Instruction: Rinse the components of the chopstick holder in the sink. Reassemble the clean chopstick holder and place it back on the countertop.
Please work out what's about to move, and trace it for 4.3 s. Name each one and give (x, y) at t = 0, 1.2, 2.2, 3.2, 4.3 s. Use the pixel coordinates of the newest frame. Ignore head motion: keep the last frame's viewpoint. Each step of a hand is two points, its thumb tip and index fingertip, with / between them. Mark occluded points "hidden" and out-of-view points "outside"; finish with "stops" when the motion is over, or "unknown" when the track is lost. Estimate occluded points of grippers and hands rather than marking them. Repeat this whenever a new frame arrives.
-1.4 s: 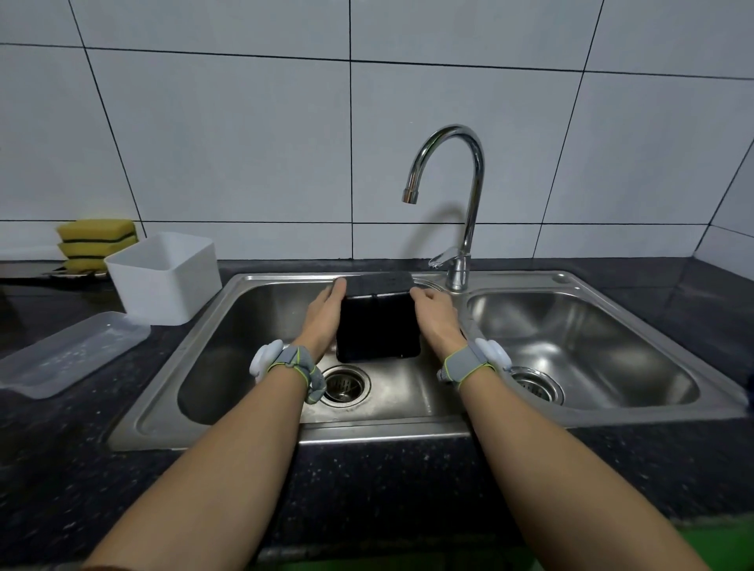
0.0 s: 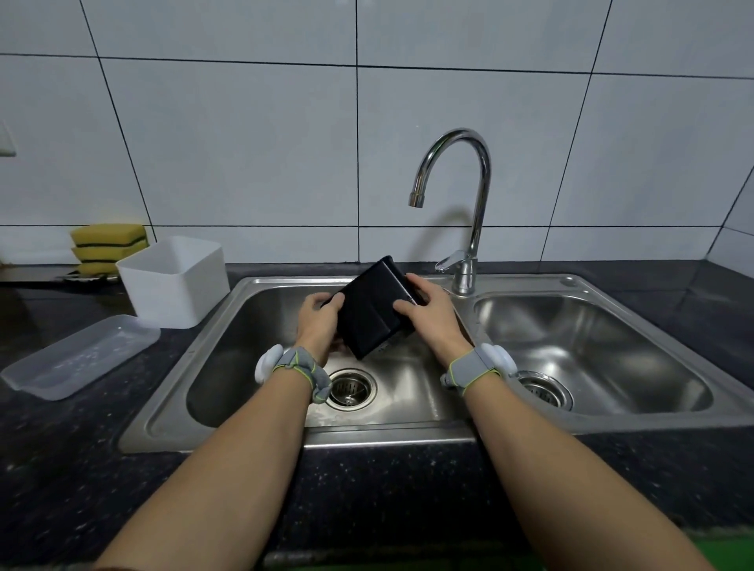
black perforated holder insert: (375, 307) (384, 304) (384, 321) (353, 338) (337, 345)
left hand: (342, 295)/(335, 297) (333, 319)/(336, 317) (336, 316)/(342, 318) (361, 349)/(337, 275) (198, 290)/(171, 275)
right hand: (394, 305)/(406, 275) (389, 314)/(412, 293) (385, 321)/(410, 298) (384, 326)/(412, 272) (347, 368)/(358, 304)

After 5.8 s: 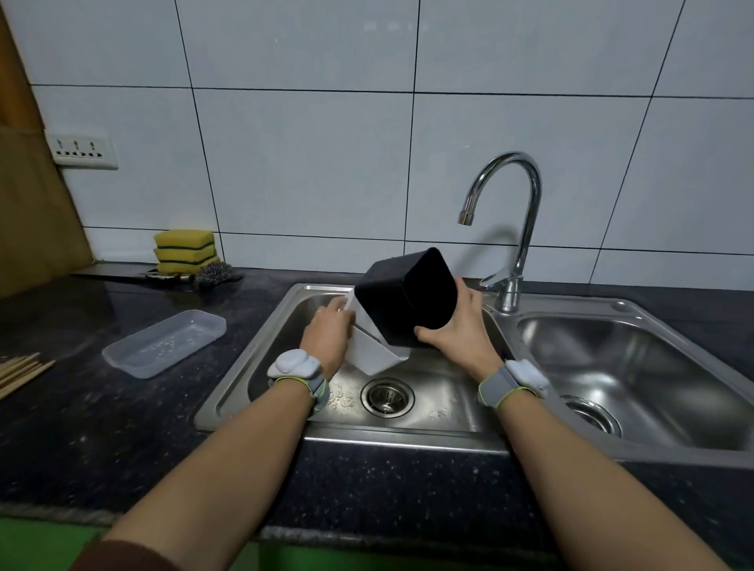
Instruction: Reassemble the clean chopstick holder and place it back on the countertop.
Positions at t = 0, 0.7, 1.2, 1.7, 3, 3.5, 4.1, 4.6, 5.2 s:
black perforated holder insert: (406, 295) (407, 301) (407, 286) (414, 280) (394, 313) (392, 318) (394, 323) (390, 330) (370, 331)
white plastic holder shell: (371, 341) (377, 348) (383, 345) (386, 345) (393, 358) (392, 357) (393, 359) (388, 367) (376, 370)
left hand: (337, 332)/(347, 327) (350, 334)/(355, 326) (353, 331)/(355, 320) (361, 327)/(361, 310) (355, 300)/(368, 329) (357, 322)/(362, 335) (359, 325)/(362, 338) (346, 332)/(350, 349) (338, 329)/(342, 346)
right hand: (417, 331)/(440, 284) (413, 331)/(456, 275) (416, 325)/(441, 280) (418, 334)/(447, 291) (411, 341)/(429, 301) (422, 321)/(423, 309) (432, 325)/(421, 316) (416, 330)/(434, 299) (375, 371)/(381, 296)

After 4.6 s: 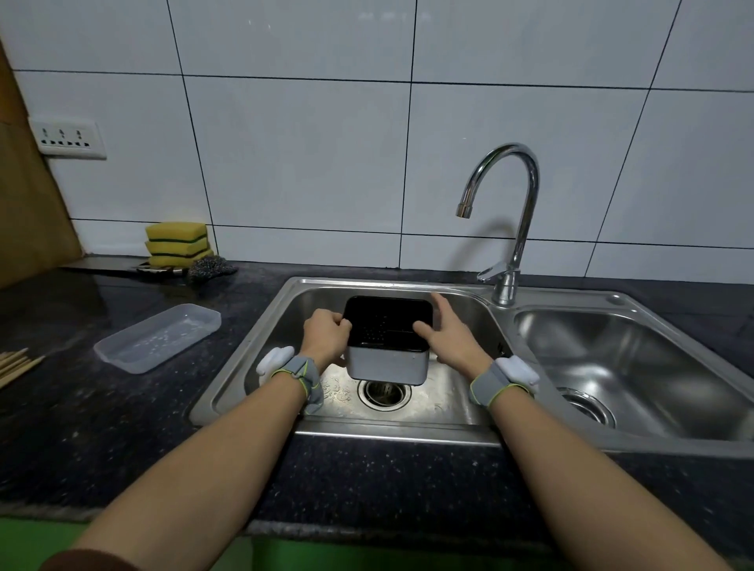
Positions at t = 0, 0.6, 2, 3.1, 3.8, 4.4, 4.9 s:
black perforated holder insert: (388, 324) (367, 325) (316, 298) (439, 298) (452, 289) (440, 299) (431, 299)
white plastic holder shell: (386, 360) (375, 364) (324, 345) (425, 334) (420, 316) (400, 320) (396, 325)
clear plastic drip tray: (158, 337) (158, 337) (198, 313) (352, 317) (361, 333) (361, 342) (368, 356)
left hand: (344, 325)/(348, 342) (335, 322)/(339, 340) (218, 331)/(168, 289) (379, 325)/(341, 275) (379, 332)/(356, 282) (363, 333)/(367, 291) (372, 321)/(377, 304)
right hand: (414, 324)/(431, 292) (373, 365)/(378, 289) (320, 345)/(346, 272) (433, 341)/(471, 283) (431, 326)/(464, 288) (423, 333)/(440, 286) (417, 335)/(429, 287)

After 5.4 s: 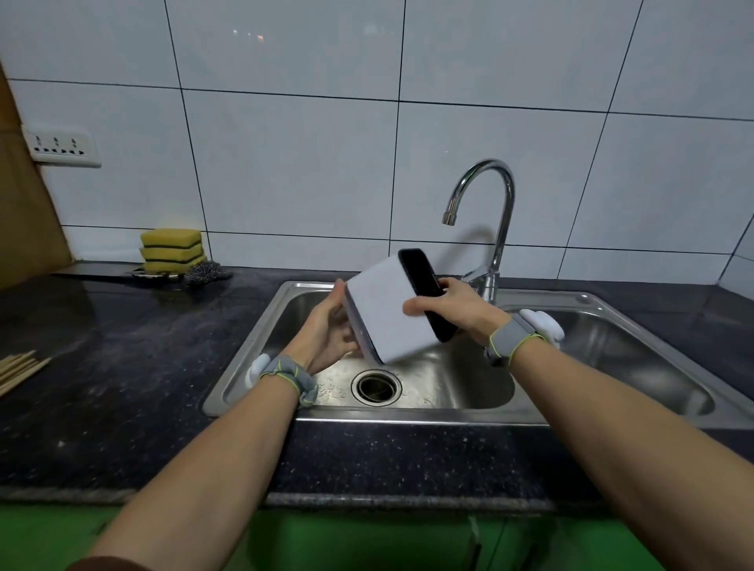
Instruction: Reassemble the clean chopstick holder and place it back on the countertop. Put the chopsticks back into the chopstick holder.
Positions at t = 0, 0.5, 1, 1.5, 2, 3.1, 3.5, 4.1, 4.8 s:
black perforated holder insert: (424, 286) (418, 278) (418, 266) (309, 217) (143, 235) (96, 257) (104, 260) stops
white plastic holder shell: (392, 310) (381, 301) (391, 297) (307, 267) (159, 283) (127, 299) (111, 296) stops
clear plastic drip tray: (360, 326) (348, 314) (359, 318) (298, 305) (174, 323) (153, 338) stops
bunch of wooden chopsticks: (17, 370) (17, 370) (17, 370) (17, 370) (17, 370) (17, 370) (17, 370) outside outside
left hand: (348, 283)/(372, 300) (331, 281)/(377, 296) (353, 288)/(349, 294) (274, 264)/(273, 251) (123, 238)/(129, 272) (74, 266)/(63, 291) outside outside outside
right hand: (403, 308)/(420, 302) (390, 284)/(403, 302) (393, 282)/(419, 288) (304, 250)/(343, 229) (156, 270)/(200, 228) (115, 281)/(141, 234) (14, 346)/(9, 316) outside outside

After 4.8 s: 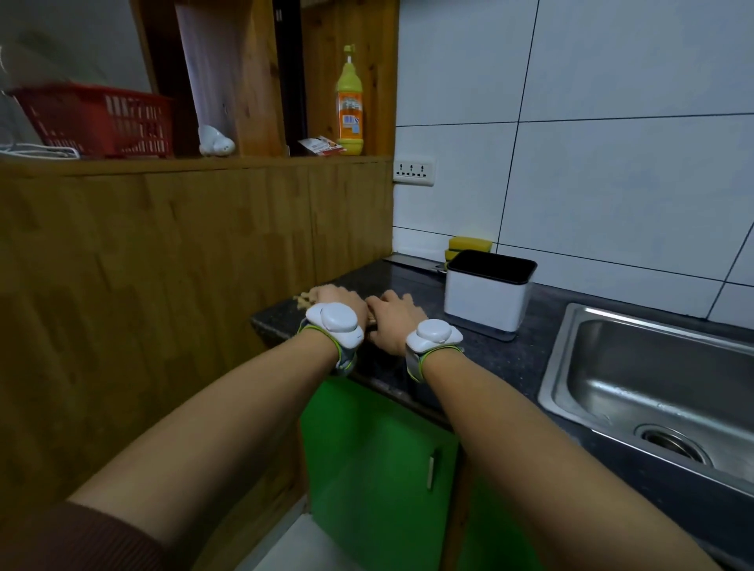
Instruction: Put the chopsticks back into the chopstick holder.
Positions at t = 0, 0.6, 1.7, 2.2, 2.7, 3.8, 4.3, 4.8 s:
bunch of wooden chopsticks: (359, 312) (411, 240) (497, 164) (492, 200) (489, 226) (495, 235) (488, 237) (497, 238)
left hand: (352, 306)/(348, 303) (417, 249)/(416, 250) (506, 153)/(486, 146) (497, 200)/(482, 191) (493, 232)/(485, 225) (477, 230)/(468, 236) (460, 230)/(452, 235) (473, 265)/(475, 252)
right hand: (372, 332)/(369, 304) (432, 284)/(432, 265) (491, 188)/(481, 185) (495, 220)/(484, 225) (479, 261)/(469, 249) (506, 224)/(499, 219) (517, 228)/(505, 219) (493, 247)/(489, 238)

